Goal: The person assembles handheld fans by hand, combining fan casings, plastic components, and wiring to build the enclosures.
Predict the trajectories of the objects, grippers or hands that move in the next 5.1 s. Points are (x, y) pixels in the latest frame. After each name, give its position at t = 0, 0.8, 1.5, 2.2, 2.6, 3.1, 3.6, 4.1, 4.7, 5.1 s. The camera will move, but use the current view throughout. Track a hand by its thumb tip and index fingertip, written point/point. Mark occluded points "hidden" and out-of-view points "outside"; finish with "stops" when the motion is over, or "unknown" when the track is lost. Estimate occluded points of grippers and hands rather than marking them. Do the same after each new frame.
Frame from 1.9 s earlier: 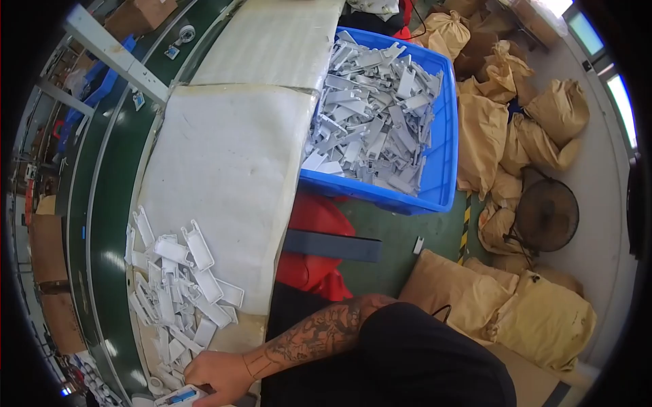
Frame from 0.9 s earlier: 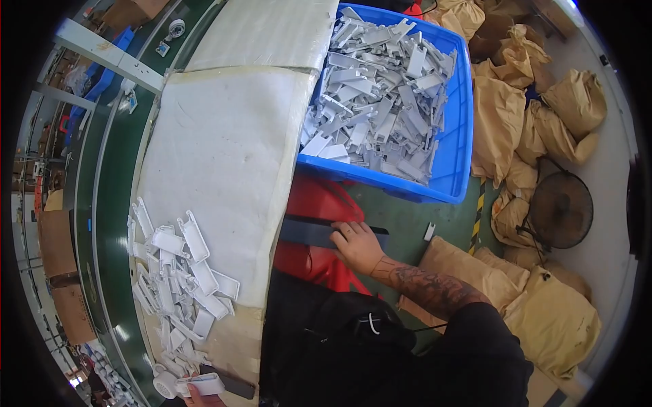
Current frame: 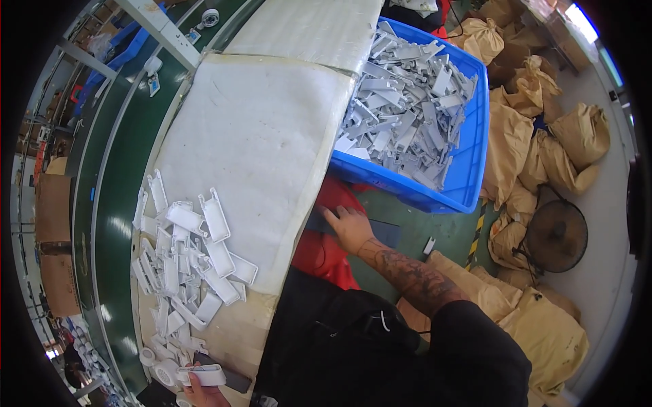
white handheld fan with blue battery: (183, 374) (193, 380) (192, 385) (192, 386) (187, 386) (172, 383) (164, 394) (162, 402) outside (160, 387)
white plastic handle cover: (208, 377) (214, 382) (211, 384) (211, 385) (209, 385) (197, 387) (184, 395) (180, 402) (176, 401) (182, 404)
long dark speaker bar: (351, 228) (340, 236) (337, 233) (338, 238) (341, 256) stops
left hand: (189, 374)/(183, 366) (197, 379)/(192, 368) (196, 385)/(195, 375) (205, 386)/(197, 378) (195, 385)/(188, 375) (189, 389)/(178, 368) (177, 393)/(168, 378) (175, 403)/(165, 385) outside/(162, 390) (160, 395)/(160, 374)
right hand: (336, 235)/(325, 207) (325, 236)/(325, 231) (340, 238)/(344, 218) (345, 237)/(343, 223) (352, 202)/(351, 203) (222, 392)/(214, 372) (198, 396)/(177, 384) (192, 396)/(172, 389) (184, 392)/(168, 386) (191, 401)/(168, 392)

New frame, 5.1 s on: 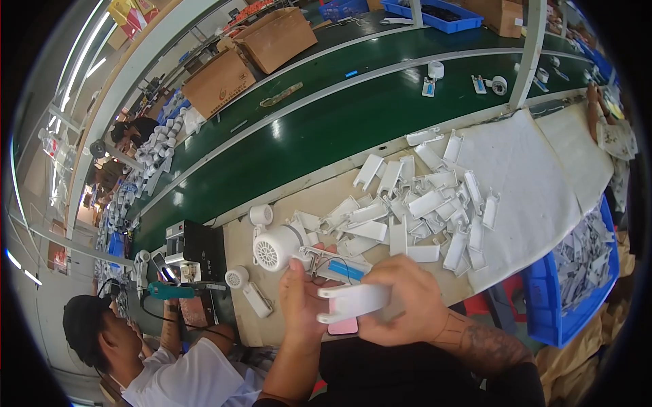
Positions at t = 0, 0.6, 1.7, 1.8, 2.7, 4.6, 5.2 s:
white handheld fan with blue battery: (301, 256) (345, 262) (351, 270) (352, 271) (362, 253) (304, 263) (272, 261)
white plastic handle cover: (354, 301) (372, 216) (375, 218) (374, 221) (397, 214) (336, 275) (278, 285)
left hand: (289, 262)/(318, 248) (358, 287)/(361, 268) (364, 290)/(365, 274) (363, 292)/(366, 276) (368, 275)/(372, 259) (325, 273)/(323, 246) (283, 276)/(275, 273)
right hand: (369, 307)/(368, 278) (344, 245)/(341, 221) (352, 256)/(349, 232) (352, 257)/(349, 232) (375, 237)/(373, 206) (357, 266)/(370, 247) (469, 230)/(471, 242)

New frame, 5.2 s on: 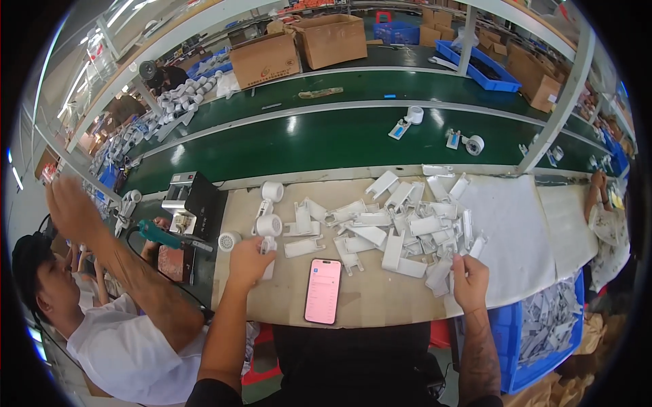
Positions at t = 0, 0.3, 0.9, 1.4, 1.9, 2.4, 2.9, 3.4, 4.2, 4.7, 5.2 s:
white plastic handle cover: (267, 260) (260, 242) stops
long dark speaker bar: hidden hidden hidden (473, 331) (448, 332) (440, 340) (454, 350) (447, 349) (454, 331) (459, 323) (460, 324)
left hand: (273, 254)/(265, 250) (257, 230)/(243, 220) (299, 290)/(291, 266) (281, 292)/(277, 273) (281, 285)/(280, 267) (292, 282)/(283, 266) (277, 282)/(274, 264) unknown
right hand: (456, 256)/(454, 269) (453, 260)/(453, 268) (453, 256)/(454, 266) (505, 290)/(505, 284) (445, 340)/(463, 330) (437, 348)/(455, 331) (467, 352)/(457, 342) (450, 349)/(450, 336) (449, 336)/(466, 323) (448, 331)/(466, 325) (451, 332)/(466, 328)

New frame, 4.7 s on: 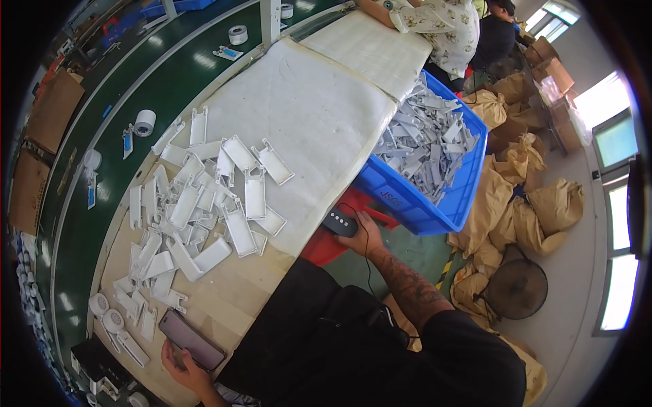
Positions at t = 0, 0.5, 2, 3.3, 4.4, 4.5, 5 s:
long dark speaker bar: (341, 223) (342, 223) (362, 241) stops
white handheld fan with blue battery: (92, 173) (92, 173) (92, 173) (135, 274) (147, 311) (149, 313) (152, 324)
left hand: (183, 353)/(166, 343) (186, 352)/(169, 343) (164, 343)/(159, 339) (115, 313)/(131, 290) (156, 338)/(154, 319) (158, 335)/(158, 319) (154, 336)/(163, 322)
right hand: (339, 238)/(350, 217) (343, 235)/(353, 219) (295, 188)/(301, 177) (115, 307)/(79, 281) (109, 332)/(90, 300) (110, 332)/(92, 302) (126, 336)/(111, 319)

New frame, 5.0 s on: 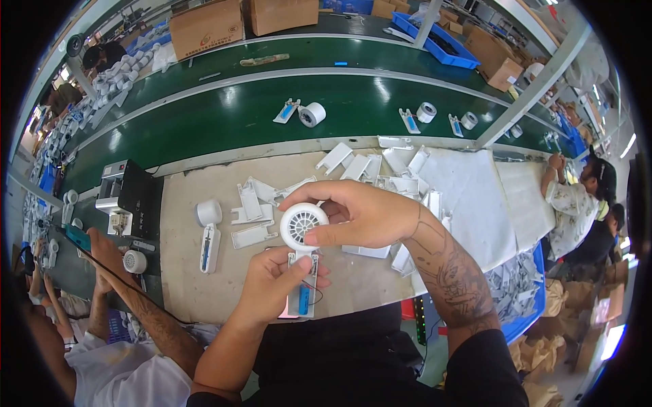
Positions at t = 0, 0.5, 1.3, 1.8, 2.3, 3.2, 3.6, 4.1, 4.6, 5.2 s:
white handheld fan with blue battery: (304, 249) (249, 236) (312, 229) (260, 224) (272, 221) (115, 258) stops
white plastic handle cover: hidden (353, 233) (334, 247) (283, 250) (302, 244) (175, 170) (175, 170) hidden hidden hidden
white handheld fan with blue battery: (303, 113) (303, 113) (303, 113) (303, 113) (303, 113) (256, 115) (283, 146) (319, 219) stops
left hand: (309, 260)/(318, 257) (260, 246)/(264, 236) (292, 243)/(300, 228) (244, 230)/(253, 221) (259, 234)/(256, 217) (187, 192)/(175, 190) (249, 194)/(226, 161) (277, 206)/(299, 206) (302, 243)/(309, 231) (311, 241)/(315, 232)
right hand: (307, 241)/(285, 211) (357, 230)/(373, 223) (331, 260)/(332, 244) (293, 269)/(302, 262) (301, 266)/(313, 267) (258, 128)/(266, 105) (308, 125)/(288, 131) (336, 241)/(326, 185) (339, 216)/(330, 187) (335, 222)/(331, 180)

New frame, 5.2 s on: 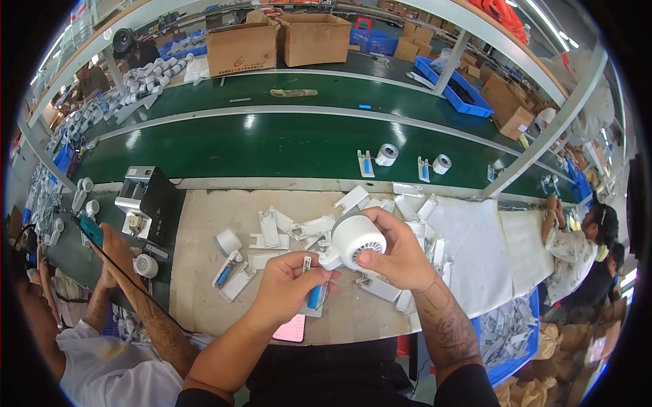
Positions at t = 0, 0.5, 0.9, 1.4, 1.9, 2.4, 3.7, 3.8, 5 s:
white handheld fan with blue battery: (340, 255) (326, 268) (280, 245) (274, 242) (285, 252) (284, 256) (275, 258) (278, 255) (226, 192)
white plastic handle cover: hidden hidden (340, 255) (339, 260) (311, 270) (307, 285) (302, 285) (305, 282) hidden
white handheld fan with blue battery: (379, 158) (379, 158) (379, 158) (379, 158) (379, 158) (379, 158) (379, 158) (379, 158) (313, 168)
left hand: (326, 273)/(331, 265) (333, 292)/(333, 282) (289, 260)/(296, 245) (279, 252)/(290, 245) (302, 271)/(294, 247) (289, 282)/(288, 253) (291, 277)/(285, 249) (289, 272)/(285, 246) (235, 208)/(239, 205)
right hand: (353, 259)/(352, 223) (326, 269)/(327, 246) (347, 249)/(353, 239) (348, 267)/(350, 252) (321, 278)/(339, 254) (310, 301)/(326, 285) (316, 293)/(330, 278) (313, 296)/(325, 285) (321, 185)/(326, 158)

